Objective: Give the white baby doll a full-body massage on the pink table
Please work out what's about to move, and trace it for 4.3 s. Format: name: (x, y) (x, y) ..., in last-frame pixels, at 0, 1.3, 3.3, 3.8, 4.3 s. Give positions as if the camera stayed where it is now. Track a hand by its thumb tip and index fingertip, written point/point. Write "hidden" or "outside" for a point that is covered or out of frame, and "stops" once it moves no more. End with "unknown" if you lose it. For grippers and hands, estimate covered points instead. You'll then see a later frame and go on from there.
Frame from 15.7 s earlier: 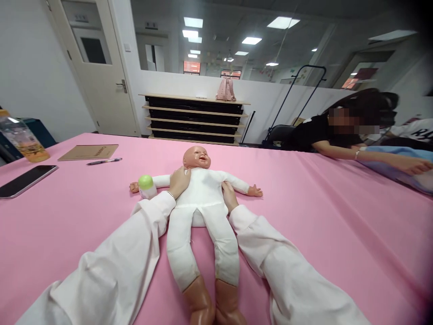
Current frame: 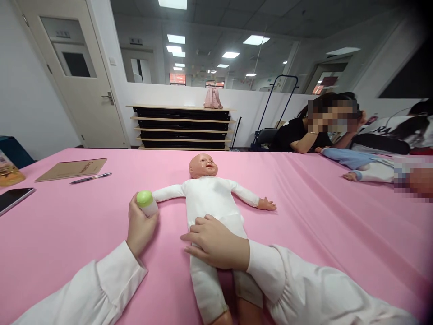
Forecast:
left hand: (159, 210)/(145, 194) (167, 217)/(143, 195) (196, 154)/(199, 154) stops
right hand: (184, 251)/(181, 242) (195, 211)/(176, 219) (203, 155)/(200, 155) stops

